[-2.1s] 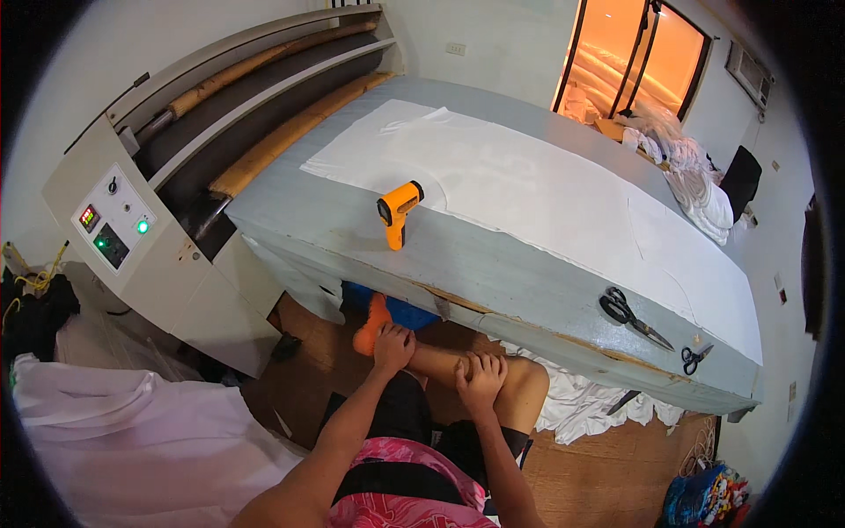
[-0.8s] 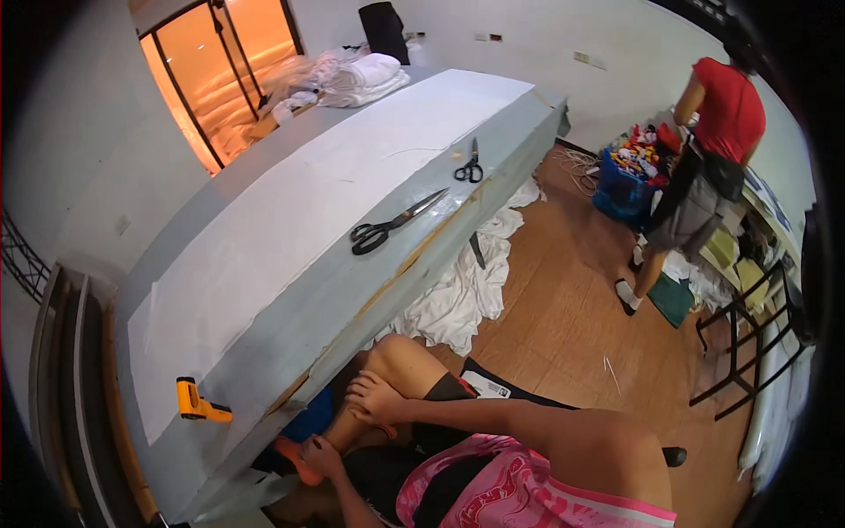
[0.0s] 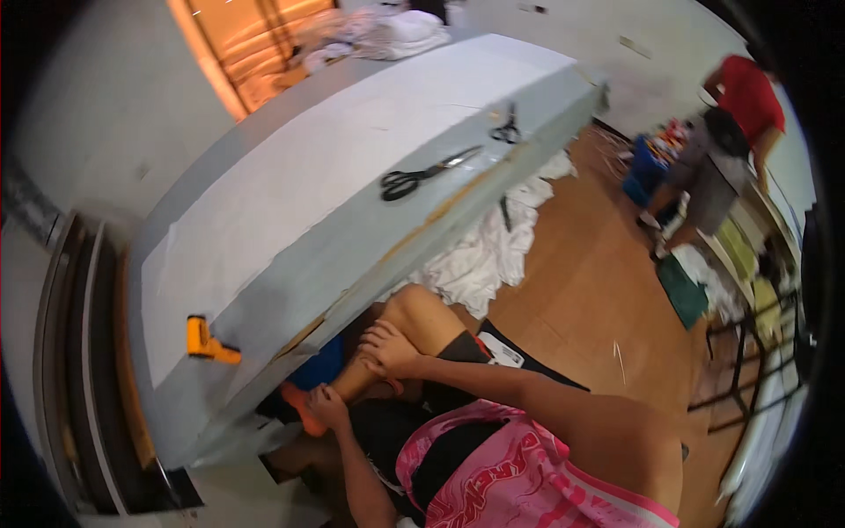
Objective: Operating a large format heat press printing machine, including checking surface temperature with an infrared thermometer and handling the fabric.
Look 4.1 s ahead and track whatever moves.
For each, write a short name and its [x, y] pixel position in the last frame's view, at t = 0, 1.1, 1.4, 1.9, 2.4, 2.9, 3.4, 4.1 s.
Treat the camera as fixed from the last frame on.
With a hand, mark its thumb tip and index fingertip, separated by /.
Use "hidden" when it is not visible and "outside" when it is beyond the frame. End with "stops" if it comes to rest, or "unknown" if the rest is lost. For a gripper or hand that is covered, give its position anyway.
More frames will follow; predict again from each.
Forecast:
left hand: [322, 388]/[322, 389] [325, 389]/[323, 389] [324, 390]/[322, 390] [321, 385]/[319, 387] [321, 381]/[321, 386] [324, 386]/[323, 387] [327, 396]/[323, 393] [378, 389]/[409, 383]

